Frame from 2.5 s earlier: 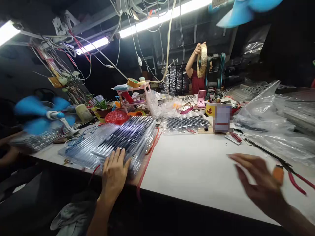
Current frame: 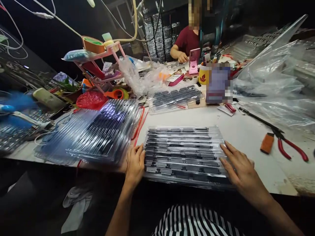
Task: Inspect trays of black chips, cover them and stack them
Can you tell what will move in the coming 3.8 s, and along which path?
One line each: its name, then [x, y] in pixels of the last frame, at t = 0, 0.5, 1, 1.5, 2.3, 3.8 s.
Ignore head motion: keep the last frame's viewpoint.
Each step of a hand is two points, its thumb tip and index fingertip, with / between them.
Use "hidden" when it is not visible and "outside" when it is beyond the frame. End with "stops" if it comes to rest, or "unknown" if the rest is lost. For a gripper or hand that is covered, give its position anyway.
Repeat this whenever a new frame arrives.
clear ribbed plastic tray cover: [183, 153] [191, 153] [92, 100] [100, 130] stops
left hand: [144, 152]/[145, 144] [152, 152]/[153, 144] [85, 149]/[68, 138] unknown
right hand: [223, 160]/[220, 146] [231, 156]/[226, 141] [240, 156]/[232, 141] [187, 186]/[184, 160] [226, 142]/[223, 129] [242, 164]/[232, 150]

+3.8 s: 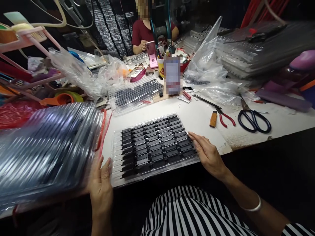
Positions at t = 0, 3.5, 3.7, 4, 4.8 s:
clear tray of black chips: [153, 146] [146, 152] [152, 151] stops
right hand: [196, 142]/[189, 133] [185, 134]/[190, 126] [188, 132]/[191, 126] [186, 128]/[181, 123] [188, 123]/[181, 122]

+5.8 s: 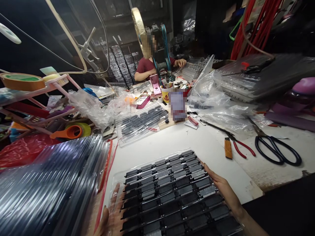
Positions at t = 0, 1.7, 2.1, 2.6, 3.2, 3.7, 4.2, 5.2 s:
clear tray of black chips: [167, 195] [163, 202] [164, 200] [166, 201] [169, 205] [171, 206] [167, 206] [172, 202]
left hand: [106, 206]/[117, 185] [86, 214]/[99, 187] [100, 212]/[107, 188] [109, 211]/[110, 189] [109, 210]/[113, 188] [106, 209]/[114, 189] [109, 210]/[115, 188] [108, 206]/[115, 187]
right hand: [204, 167]/[204, 158] [206, 166]/[206, 164] [199, 172]/[202, 166] [202, 178]/[203, 166] [206, 184]/[206, 166] [210, 189]/[207, 168] [203, 173]/[201, 164] [210, 169]/[200, 168]

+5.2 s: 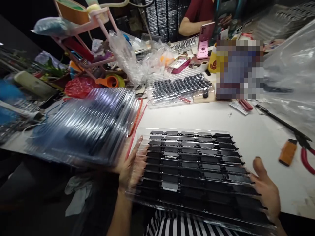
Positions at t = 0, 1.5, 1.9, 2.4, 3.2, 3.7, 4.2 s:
clear tray of black chips: [192, 169] [185, 159] [187, 160] [188, 163] [185, 160] [186, 158] [180, 158]
left hand: [136, 148]/[142, 137] [131, 150]/[138, 138] [134, 150]/[139, 137] [134, 149]/[141, 138] [136, 157]/[134, 137] [136, 149]/[140, 136] [136, 150]/[141, 136]
right hand: [248, 161]/[234, 155] [237, 152]/[218, 149] [234, 154]/[219, 149] unknown

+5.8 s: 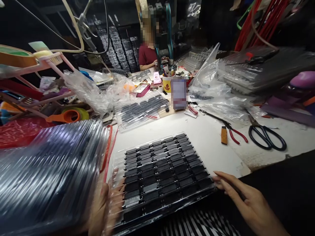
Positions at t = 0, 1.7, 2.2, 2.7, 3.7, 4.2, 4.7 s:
clear tray of black chips: [157, 176] [152, 169] [156, 167] [156, 168] [158, 169] [158, 168] [162, 168]
left hand: [107, 183]/[120, 167] [87, 193]/[102, 170] [97, 189]/[104, 170] [99, 187]/[105, 168] [107, 186]/[107, 170] [107, 188]/[108, 170] [110, 188]/[111, 170]
right hand: [220, 185]/[213, 173] [191, 148]/[179, 149] [192, 148]/[183, 145] [193, 147]/[182, 146] [193, 151]/[184, 143] [193, 150]/[186, 142] [194, 155]/[188, 145]

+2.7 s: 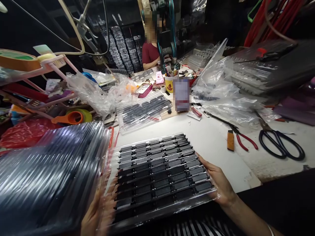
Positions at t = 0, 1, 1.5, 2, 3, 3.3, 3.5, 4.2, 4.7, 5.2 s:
clear tray of black chips: [156, 176] [158, 176] [158, 175] [163, 174] [160, 171] [158, 172] [157, 171] [159, 170] stops
left hand: [98, 192]/[105, 173] [106, 191]/[107, 174] [106, 193]/[109, 174] [110, 194]/[112, 174] [109, 193]/[112, 175] [107, 189]/[117, 171] [99, 194]/[113, 174] [107, 201]/[114, 179] [106, 216]/[106, 183] unknown
right hand: [196, 154]/[184, 152] [196, 158]/[187, 149] [196, 157]/[188, 148] [197, 162]/[191, 151] [196, 160]/[187, 155] [196, 157]/[186, 154] [196, 157]/[185, 153] [199, 158]/[192, 152] [199, 159]/[190, 156] [201, 159]/[192, 155]

